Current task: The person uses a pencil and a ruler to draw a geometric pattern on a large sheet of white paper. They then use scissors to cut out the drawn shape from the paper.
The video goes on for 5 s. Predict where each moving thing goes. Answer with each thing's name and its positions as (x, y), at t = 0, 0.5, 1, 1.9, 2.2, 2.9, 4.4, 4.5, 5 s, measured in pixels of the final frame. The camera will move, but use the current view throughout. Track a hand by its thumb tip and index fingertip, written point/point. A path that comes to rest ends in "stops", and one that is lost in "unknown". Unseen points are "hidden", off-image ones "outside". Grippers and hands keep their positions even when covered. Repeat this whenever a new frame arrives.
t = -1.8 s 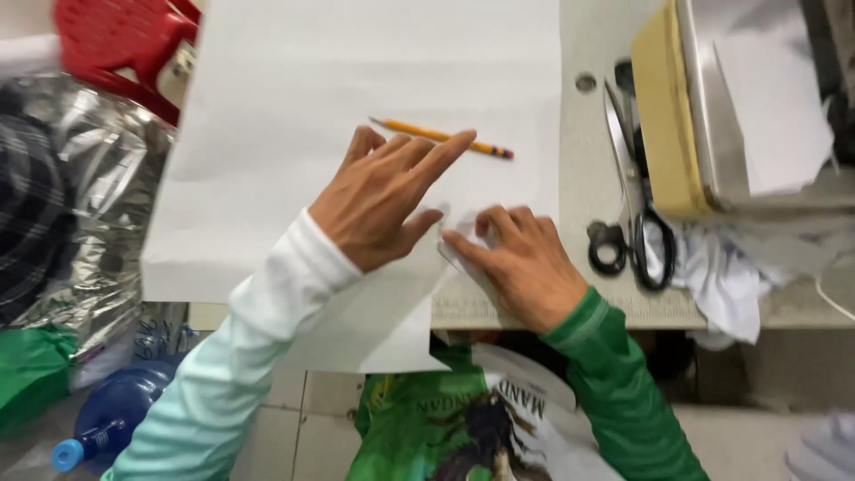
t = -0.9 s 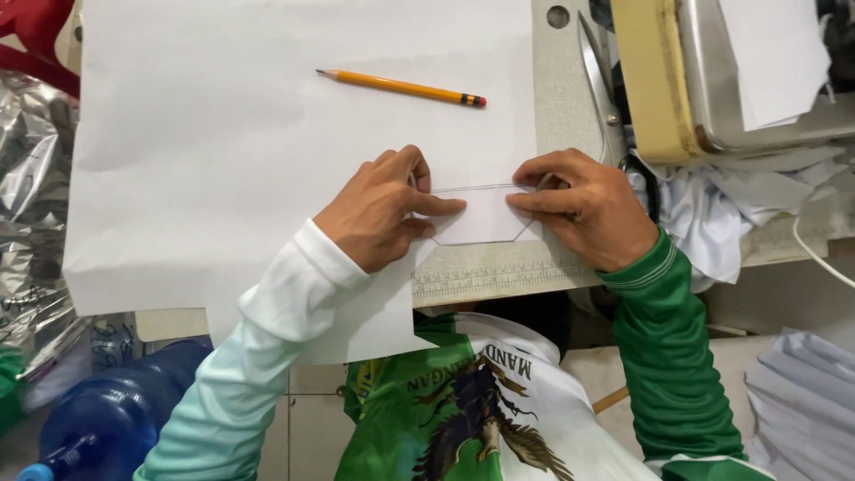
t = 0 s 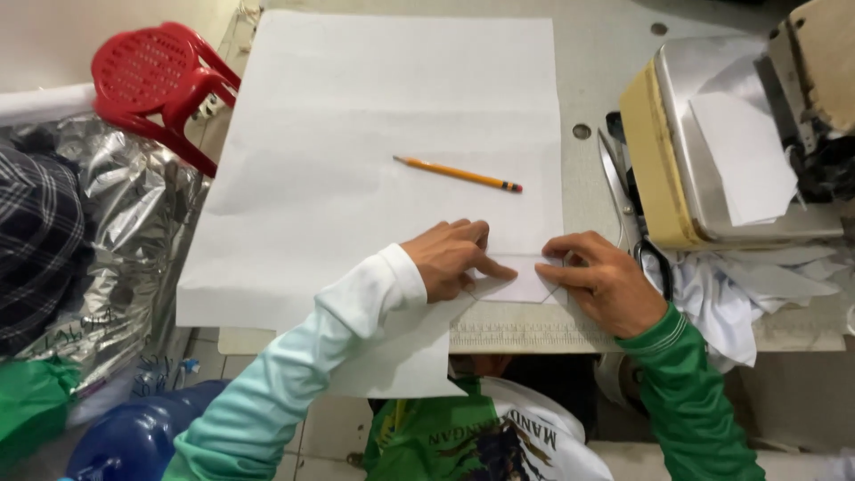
yellow pencil: (458, 174) (458, 174) (458, 174) (458, 174) (458, 174) (458, 177) (666, 413) (654, 403) (515, 405)
left hand: (474, 285)/(510, 274) (483, 278)/(516, 291) (473, 283)/(517, 284) (477, 293)/(520, 285) (476, 293)/(521, 285) (476, 294)/(521, 287) (475, 279)/(527, 286) stops
right hand: (562, 275)/(538, 272) (557, 280)/(537, 277) (559, 277)/(535, 273) (559, 280)/(535, 275) (550, 279)/(537, 270) (494, 194)/(485, 181) (676, 478)/(678, 459) (691, 460)/(658, 438) (570, 458)/(521, 395)

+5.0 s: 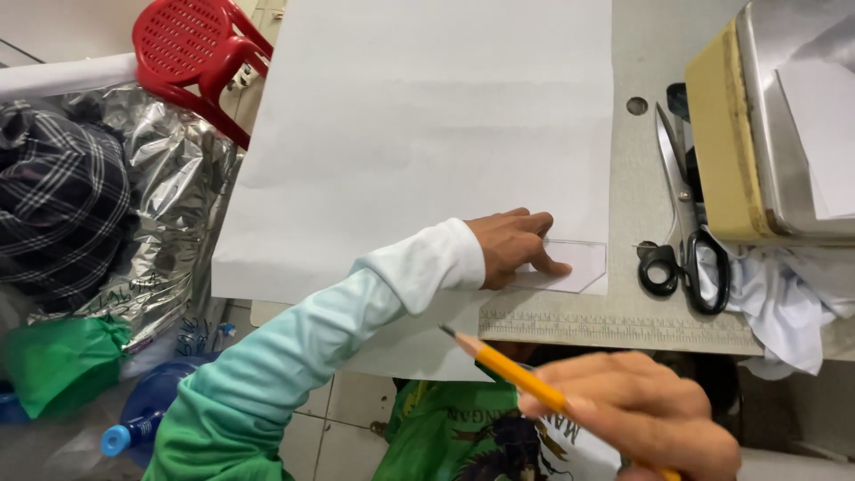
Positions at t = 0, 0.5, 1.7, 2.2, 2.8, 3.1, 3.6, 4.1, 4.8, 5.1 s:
yellow pencil: (568, 408) (635, 332) (650, 313) (667, 316) (609, 299) (612, 299) (636, 301) (615, 298) (662, 299) (683, 303)
left hand: (518, 264)/(569, 268) (516, 268)/(562, 269) (510, 279)/(541, 274) (504, 268)/(543, 281) (511, 279)/(538, 281) (513, 273)/(539, 281) (504, 261)/(544, 281) (515, 264)/(541, 281) (507, 263)/(546, 283) (506, 259)/(548, 284)
right hand: (626, 469)/(571, 395) (592, 327)/(594, 315) (599, 306)/(586, 314) (617, 308)/(615, 302) (566, 300)/(570, 297) (567, 298)/(572, 294) (587, 302)/(594, 297) (567, 296)/(573, 293) (607, 296)/(622, 302) (626, 300)/(639, 303)

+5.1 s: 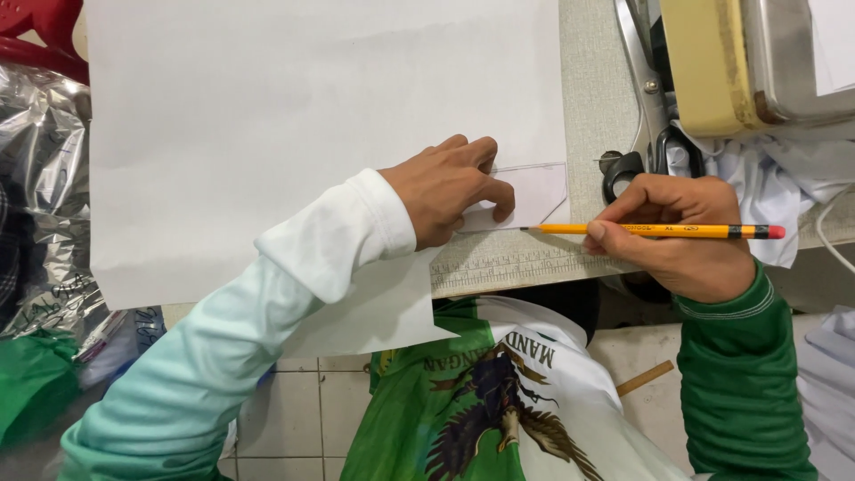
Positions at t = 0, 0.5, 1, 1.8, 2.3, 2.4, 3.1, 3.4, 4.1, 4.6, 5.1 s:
yellow pencil: (652, 230) (675, 232) (745, 316) (706, 246) (608, 127) (572, 135) (548, 177) (552, 197) (568, 239) stops
small paper template with cut corners: (514, 195) (513, 196) (513, 196) (586, 158) (544, 132) (535, 142) (466, 133) (473, 149) (480, 151) (479, 143) (479, 139)
left hand: (448, 201)/(500, 221) (450, 209)/(499, 220) (474, 238)/(498, 220) (378, 260)/(384, 250) (407, 241)/(405, 228) (408, 239)/(406, 226) (402, 238)/(395, 181) (419, 213)/(434, 175) (406, 216)/(426, 176) (505, 215)/(510, 165) (506, 212)/(510, 161)
right hand: (588, 229)/(603, 230) (610, 231)/(620, 231) (690, 232)/(651, 257) (671, 177)/(654, 195) (587, 113)/(596, 146) (537, 123)/(566, 157) (503, 166)/(489, 138) (502, 179)/(507, 151) (533, 211)/(535, 168) (526, 211)/(535, 160) (537, 209)/(544, 177)

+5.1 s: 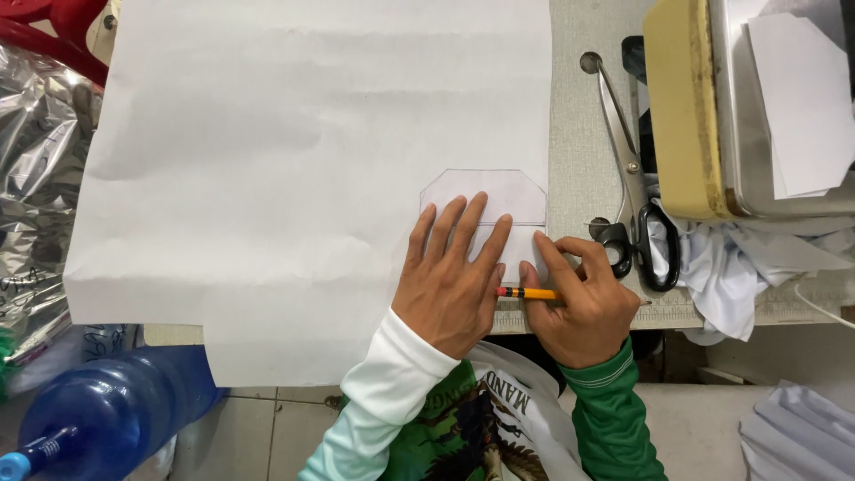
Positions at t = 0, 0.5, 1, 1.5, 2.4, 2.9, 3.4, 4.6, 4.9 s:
small paper template with cut corners: (484, 195) (484, 197) (478, 199) (481, 205) (487, 213) (489, 201) stops
left hand: (502, 265)/(510, 219) (502, 267)/(511, 221) (492, 273)/(509, 232) (486, 286)/(500, 244) (492, 292)/(503, 255) (499, 283)/(520, 237) (504, 273)/(520, 234) stops

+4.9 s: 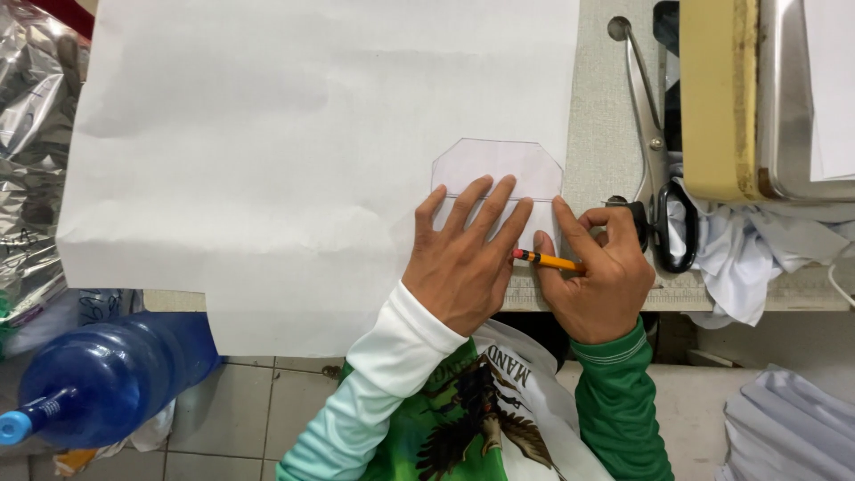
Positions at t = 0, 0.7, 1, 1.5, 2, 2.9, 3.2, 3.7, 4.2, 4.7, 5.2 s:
left hand: (508, 247)/(531, 205) (498, 244)/(515, 205) (500, 243)/(514, 207) (504, 244)/(520, 197) (513, 244)/(512, 198) (514, 251)/(535, 188) (513, 255)/(551, 184) (523, 258)/(523, 192) (516, 249)/(522, 186) (530, 253)/(548, 187) (528, 252)/(555, 184)
right hand: (544, 231)/(557, 199) (546, 233)/(554, 205) (550, 235)/(559, 203) (554, 236)/(560, 205) (562, 244)/(556, 202) (555, 231)/(557, 199) (555, 231)/(560, 198) (551, 236)/(552, 203) (563, 233)/(556, 198) (557, 230)/(556, 199) (554, 232)/(573, 206)

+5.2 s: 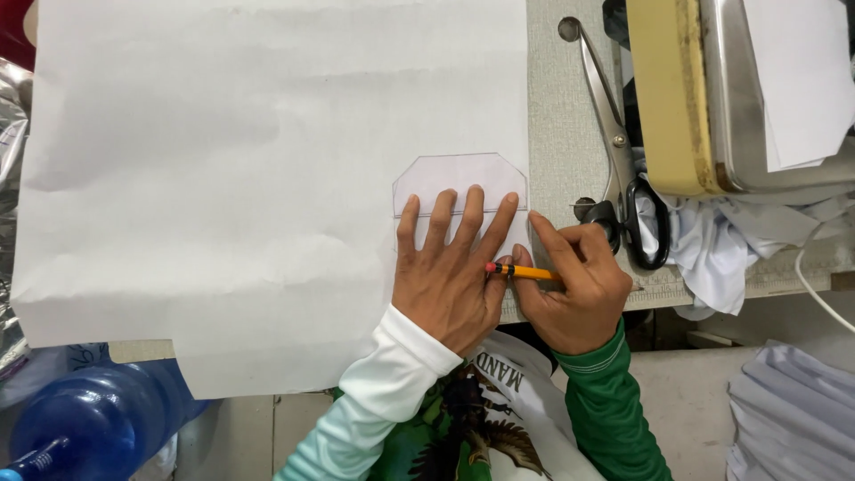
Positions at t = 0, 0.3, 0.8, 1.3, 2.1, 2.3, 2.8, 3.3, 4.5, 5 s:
yellow pencil: (548, 274) (548, 274) (544, 277) (630, 321) (569, 269) (562, 270) (563, 282) (580, 277) (559, 280) (565, 272)
left hand: (495, 267)/(514, 196) (495, 267)/(514, 196) (508, 253)/(506, 196) (504, 261)/(510, 200) (520, 270)/(512, 198) (520, 269)/(513, 197) (513, 272)/(506, 196) (515, 274)/(503, 198) (524, 270)/(513, 198) (525, 270)/(512, 199)
right hand: (522, 243)/(536, 216) (521, 244)/(531, 219) (518, 243)/(532, 222) (652, 347)/(603, 263) (552, 240)/(552, 222) (546, 238)/(544, 225) (542, 244)/(534, 234) (551, 253)/(557, 230) (543, 245)/(533, 236) (546, 238)/(537, 230)

